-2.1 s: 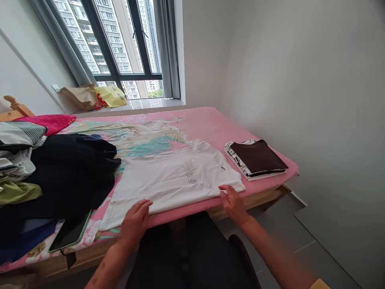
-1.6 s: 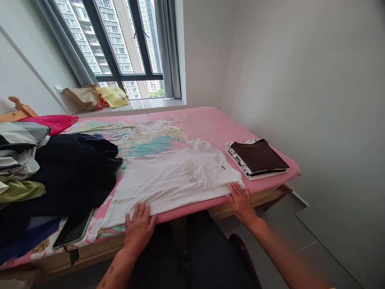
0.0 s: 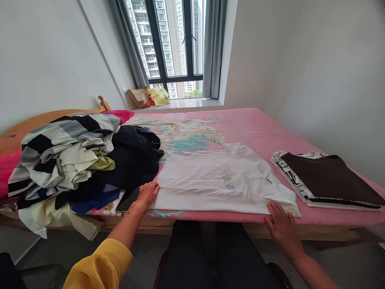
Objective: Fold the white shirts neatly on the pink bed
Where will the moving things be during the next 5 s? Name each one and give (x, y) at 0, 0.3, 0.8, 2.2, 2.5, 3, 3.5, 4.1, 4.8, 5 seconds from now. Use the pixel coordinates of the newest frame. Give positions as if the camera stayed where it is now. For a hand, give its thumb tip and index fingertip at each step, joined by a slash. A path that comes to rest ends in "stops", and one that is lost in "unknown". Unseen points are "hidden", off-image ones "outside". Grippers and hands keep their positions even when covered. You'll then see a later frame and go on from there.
white T-shirt with small print: (214, 180) (213, 180) (212, 177) (210, 172) (214, 168) (212, 169) (216, 167) (221, 165) stops
left hand: (159, 186)/(159, 187) (168, 193)/(173, 192) (194, 200)/(197, 189) (249, 191)/(249, 179) (249, 191)/(248, 179) (249, 191)/(248, 179) (252, 172)/(251, 167) (260, 167)/(255, 165) (257, 167)/(257, 167) (256, 168)/(255, 168)
right hand: (267, 219)/(268, 204) (267, 220)/(268, 204) (240, 207)/(238, 193) (263, 172)/(263, 173) (259, 174)/(254, 170) (284, 196)/(293, 195) (289, 196)/(292, 201) (289, 195)/(294, 200) (296, 195)/(295, 200) (293, 195)/(297, 201)

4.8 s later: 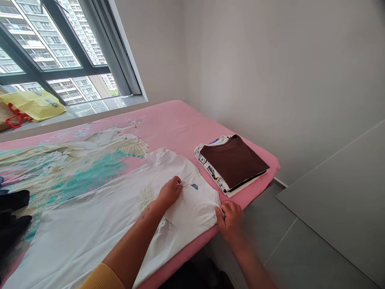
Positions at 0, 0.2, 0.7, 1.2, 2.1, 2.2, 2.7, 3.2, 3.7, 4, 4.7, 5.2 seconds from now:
white T-shirt with small print: (126, 214) (126, 216) (123, 219) (119, 223) (123, 218) (122, 217) (122, 219) (123, 237) (129, 236) (128, 234) (126, 229) (135, 226)
left hand: (180, 186)/(180, 185) (180, 186)/(180, 185) (170, 199)/(167, 189) (175, 216)/(178, 219) (180, 190)/(183, 184) (181, 186)/(184, 184) (178, 202)/(183, 196) (165, 235)/(161, 212) (71, 245)/(67, 233) (68, 223)/(66, 214) (83, 216)/(87, 205) (75, 209)/(74, 201)
right hand: (217, 207)/(219, 211) (216, 206)/(220, 212) (216, 207)/(219, 205) (184, 204)/(179, 202) (185, 206)/(180, 201) (184, 207)/(179, 201) (178, 211)/(178, 194) (169, 208)/(178, 191) (169, 212)/(179, 193) (170, 213)/(178, 193) (155, 213)/(163, 194) (160, 168)/(161, 161)

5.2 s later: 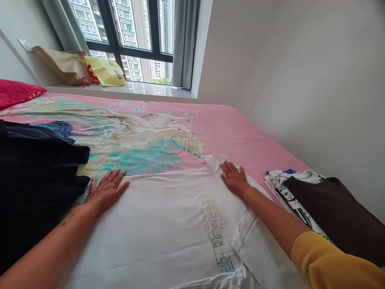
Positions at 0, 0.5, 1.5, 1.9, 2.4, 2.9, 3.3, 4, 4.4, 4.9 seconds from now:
white T-shirt with small print: (185, 233) (187, 237) (191, 279) (193, 278) (191, 259) (193, 261) (195, 260) (193, 265) (198, 259) (194, 254)
left hand: (128, 182)/(127, 171) (116, 184)/(123, 175) outside/(58, 281) (139, 242)/(158, 224) (114, 239)/(106, 212) (160, 232)/(155, 207) (108, 235)/(99, 212) (178, 225)/(172, 206) (220, 218)/(214, 201) (217, 219)/(213, 201)
right hand: (222, 174)/(222, 164) (223, 171)/(222, 157) (279, 247)/(260, 227) (208, 229)/(198, 219) (229, 210)/(230, 192) (194, 224)/(194, 199) (228, 211)/(229, 192) (277, 206)/(263, 202) (244, 217)/(232, 201) (270, 192)/(275, 202)

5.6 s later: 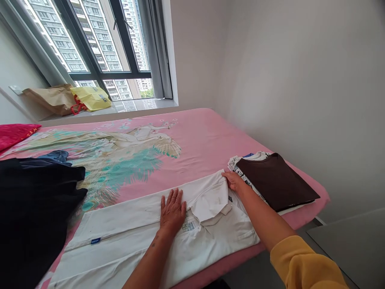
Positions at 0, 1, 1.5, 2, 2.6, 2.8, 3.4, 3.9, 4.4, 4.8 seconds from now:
white T-shirt with small print: (167, 227) (167, 229) (167, 229) (167, 230) (168, 230) (171, 226) (175, 221) (171, 223) (171, 225) (172, 226)
left hand: (183, 203)/(182, 191) (185, 218)/(192, 200) (184, 213)/(190, 199) (185, 211)/(189, 197) (203, 194)/(209, 190) (217, 185)/(222, 182) (222, 186)/(223, 183) (217, 188)/(222, 182) (223, 187)/(225, 183) (224, 189)/(225, 183)
right hand: (219, 174)/(219, 174) (227, 195)/(218, 191) (216, 185)/(214, 179) (226, 189)/(221, 183) (229, 210)/(229, 209) (231, 208)/(231, 208) (239, 222)/(240, 224) (232, 190)/(234, 197) (225, 210)/(228, 194) (234, 228)/(228, 225)

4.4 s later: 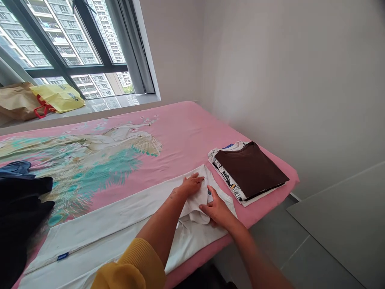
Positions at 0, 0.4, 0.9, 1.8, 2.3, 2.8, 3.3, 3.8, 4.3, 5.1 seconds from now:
white T-shirt with small print: (147, 228) (147, 229) (149, 229) (150, 229) (149, 231) (149, 234) (149, 236) (151, 230) (142, 245) (134, 256)
left hand: (201, 182)/(205, 178) (203, 184)/(205, 178) (198, 184)/(200, 177) (172, 219)/(180, 211) (169, 228)/(183, 215) (160, 230)/(176, 215) (164, 229)/(172, 229) (194, 219)/(186, 196) (176, 251)/(171, 221) outside
right hand: (201, 205)/(207, 189) (208, 223)/(203, 220) (200, 174)/(197, 170) (200, 181)/(196, 173) (200, 181)/(197, 174) (194, 229)/(186, 216) (209, 224)/(205, 228) (197, 192)/(197, 180) (182, 216)/(184, 199) (134, 264)/(134, 256)

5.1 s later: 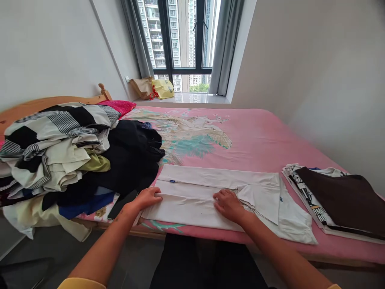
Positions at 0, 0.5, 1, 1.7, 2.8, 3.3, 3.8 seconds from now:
left hand: (159, 197)/(160, 197) (159, 193)/(158, 195) (158, 191)/(156, 190) (158, 190)/(155, 188) (200, 211)/(200, 195) (158, 203)/(149, 194) (154, 200)/(156, 202)
right hand: (216, 202)/(214, 199) (211, 200)/(212, 202) (211, 197)/(213, 197) (241, 205)/(240, 202) (228, 214)/(223, 201) (209, 216)/(206, 201) (166, 188)/(167, 180)

